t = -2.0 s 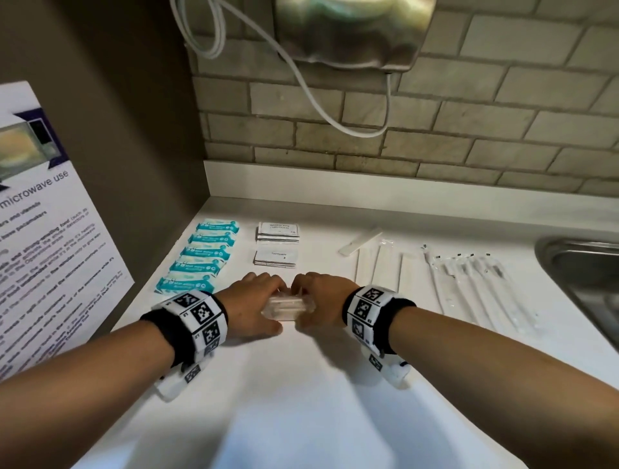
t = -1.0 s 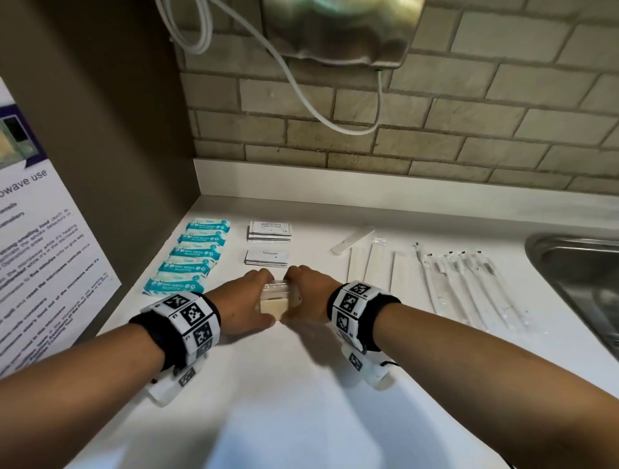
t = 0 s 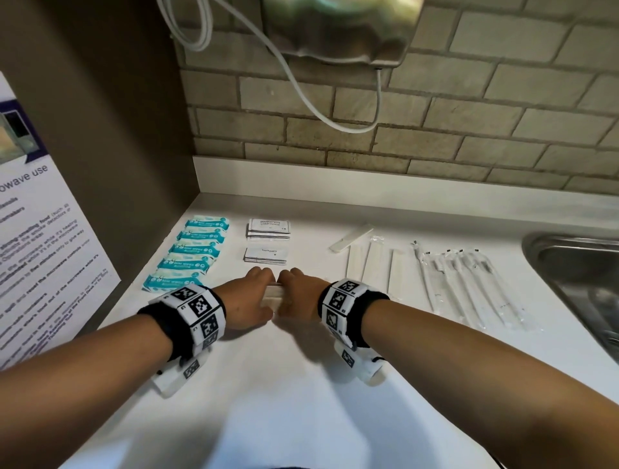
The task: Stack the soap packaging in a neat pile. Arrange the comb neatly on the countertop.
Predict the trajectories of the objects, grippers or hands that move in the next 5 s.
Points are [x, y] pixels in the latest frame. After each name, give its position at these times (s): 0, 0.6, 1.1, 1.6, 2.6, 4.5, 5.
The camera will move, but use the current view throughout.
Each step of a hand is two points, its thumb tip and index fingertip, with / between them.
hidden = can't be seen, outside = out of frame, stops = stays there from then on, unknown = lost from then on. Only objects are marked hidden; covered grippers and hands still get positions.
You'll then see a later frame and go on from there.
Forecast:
stack of wrapped soap bars: [274, 297] [276, 299] [263, 290] [256, 282] [256, 284] hidden hidden
wrapped white comb: [351, 239] [351, 239] [351, 239] [351, 239] [351, 239] [315, 240] [315, 245]
wrapped white comb: [355, 262] [355, 262] [355, 262] [355, 262] [355, 262] hidden [352, 242]
left hand: [272, 309]/[272, 288] [267, 311]/[269, 294] [255, 298]/[256, 269] [249, 284]/[239, 262] [250, 271]/[241, 247] [312, 269]/[315, 257] [317, 275]/[314, 267]
right hand: [277, 312]/[282, 289] [283, 314]/[285, 292] [272, 301]/[275, 282] [263, 290]/[272, 269] [264, 268]/[288, 255] unknown

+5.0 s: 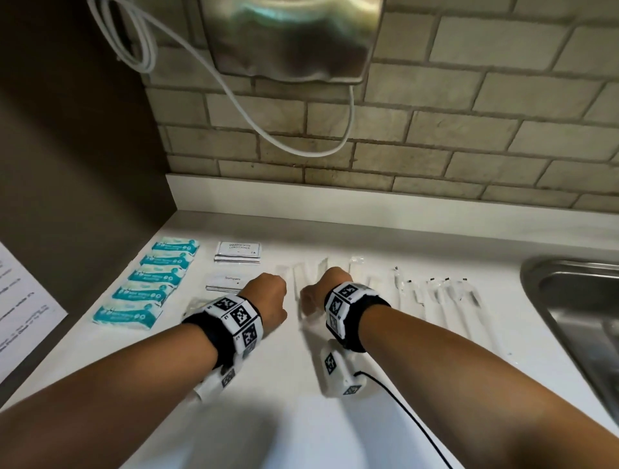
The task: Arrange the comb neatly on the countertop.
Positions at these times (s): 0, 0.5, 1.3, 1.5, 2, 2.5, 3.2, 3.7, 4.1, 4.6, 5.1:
wrapped white comb: [281, 274] [284, 275] [280, 282] [280, 282] [280, 282] [280, 282] [278, 291] [277, 294] [275, 294] [277, 294] [282, 285]
wrapped white comb: [301, 285] [310, 297] [310, 297] [310, 297] [310, 297] [310, 297] [310, 297] [293, 302] [291, 302] [292, 302] [300, 282]
wrapped white comb: [321, 271] [319, 280] stops
wrapped white comb: [356, 270] [356, 270] [358, 267] [358, 271] [351, 295] [347, 288] [346, 289] [346, 289] [346, 289] [346, 289] [342, 299]
wrapped white comb: [375, 284] [375, 284] [380, 299] [382, 298] [375, 307] [369, 315] [369, 294] [369, 294] [369, 294] [369, 294] [367, 288]
left hand: [278, 309]/[278, 298] [299, 322]/[293, 306] [373, 301]/[356, 291] [371, 307]/[351, 301] [349, 311]/[340, 292] [364, 332]/[352, 323] [274, 309]/[282, 289] [276, 331]/[265, 316] [276, 330]/[260, 315] [280, 326]/[262, 312] [331, 330]/[313, 308]
right hand: [311, 295]/[322, 285] [323, 322]/[321, 298] [372, 337]/[383, 332] [371, 340]/[382, 329] [375, 341]/[390, 297] [391, 328]/[392, 316] [306, 334]/[312, 319] [297, 329]/[298, 308] [291, 331]/[296, 311] [292, 319]/[299, 302] [344, 334]/[346, 315]

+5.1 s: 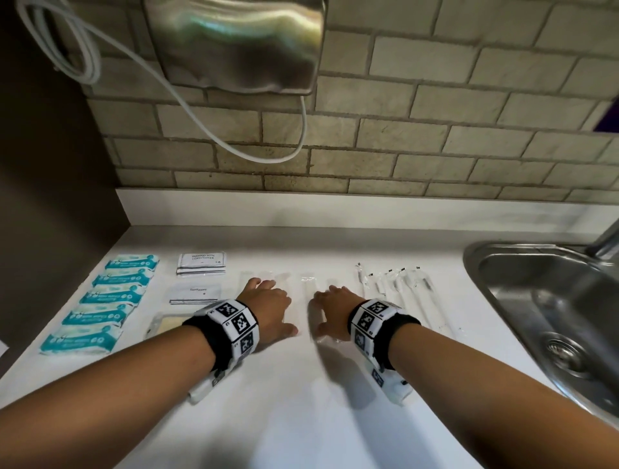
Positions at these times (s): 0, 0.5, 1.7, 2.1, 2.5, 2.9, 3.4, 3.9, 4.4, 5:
wrapped white comb: [309, 298] [299, 298] [304, 285] [318, 286] [334, 288] stops
wrapped white comb: [333, 284] [333, 284] [319, 290] [328, 315] [329, 286] stops
wrapped toothbrush: [363, 281] [363, 281] [363, 281] [365, 299] [370, 304] [350, 310] [353, 308] [352, 277] [357, 280] [357, 280]
wrapped toothbrush: [378, 288] [378, 288] [378, 288] [384, 296] [389, 304] [368, 308] [373, 313] [371, 310] [370, 273] [369, 277]
wrapped toothbrush: [398, 290] [398, 290] [398, 290] [398, 290] [398, 290] [398, 290] [410, 300] [391, 314] [390, 307] [385, 274]
wrapped toothbrush: [416, 296] [416, 296] [416, 296] [416, 296] [416, 296] [416, 296] [416, 296] [416, 296] [425, 298] [419, 314]
wrapped toothbrush: [434, 300] [434, 300] [434, 300] [434, 300] [434, 300] [434, 300] [434, 300] [434, 300] [441, 280] [453, 306]
left hand: [302, 327]/[283, 310] [293, 326]/[285, 301] [311, 320]/[306, 293] [344, 297]/[343, 277] [382, 325]/[375, 297] [361, 332]/[353, 300] [381, 326]/[369, 294] [384, 328]/[371, 299] [405, 330]/[387, 300] [425, 325]/[411, 290]
right hand: [315, 330]/[315, 312] [305, 327]/[306, 311] [326, 327]/[324, 313] [358, 306]/[352, 285] [391, 341]/[383, 305] [367, 330]/[363, 299] [400, 320]/[395, 298] [394, 336]/[388, 312] [436, 334]/[419, 304] [455, 322]/[439, 290]

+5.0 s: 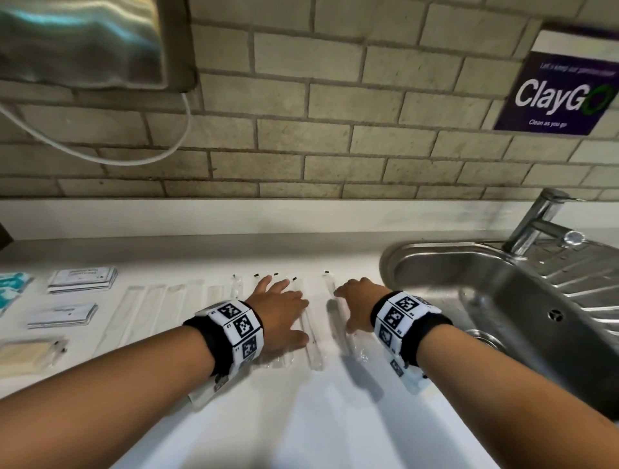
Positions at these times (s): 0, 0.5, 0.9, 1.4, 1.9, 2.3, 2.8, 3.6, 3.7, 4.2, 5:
wrapped white comb: [146, 314] [146, 314] [146, 314] [146, 314] [146, 314] [146, 314] [146, 314] [146, 314] [146, 314] [146, 314] [131, 326]
wrapped white comb: [170, 309] [170, 309] [170, 309] [170, 309] [170, 309] [170, 309] [170, 309] [170, 309] [170, 309] [160, 296] [160, 293]
wrapped toothbrush: [236, 287] [236, 287] [236, 287] [231, 320] [235, 322] [235, 288] stops
wrapped toothbrush: [257, 281] [257, 281] [257, 281] [255, 321] [254, 320] [258, 317] [255, 290] stops
wrapped toothbrush: [278, 280] [277, 280] [277, 280] [277, 318] [277, 305] [279, 315] [274, 288] stops
wrapped toothbrush: [306, 322] [311, 318] [310, 319] [298, 287] [298, 287] [298, 287] [308, 316] [312, 313] [304, 305] stops
wrapped toothbrush: [341, 311] [335, 313] [335, 312] [327, 289] [327, 289] [327, 289] [337, 312] [332, 307] [328, 306] [316, 305] [316, 305]
left hand: [311, 334]/[307, 297] [325, 340]/[313, 304] [320, 344]/[309, 305] [261, 330]/[259, 292] [248, 351]/[245, 312] [272, 347]/[268, 312] [311, 344]/[304, 311] [321, 341]/[309, 313] [306, 324]/[301, 293] [107, 334]/[114, 324] [117, 345]/[122, 327]
right hand: [346, 328]/[337, 294] [353, 336]/[346, 318] [342, 336]/[331, 312] [280, 334]/[275, 296] [268, 348]/[264, 311] [281, 344]/[284, 328] [338, 321]/[331, 300] [335, 326]/[327, 310] [318, 318]/[312, 299] [149, 343]/[157, 326] [139, 331]/[150, 313]

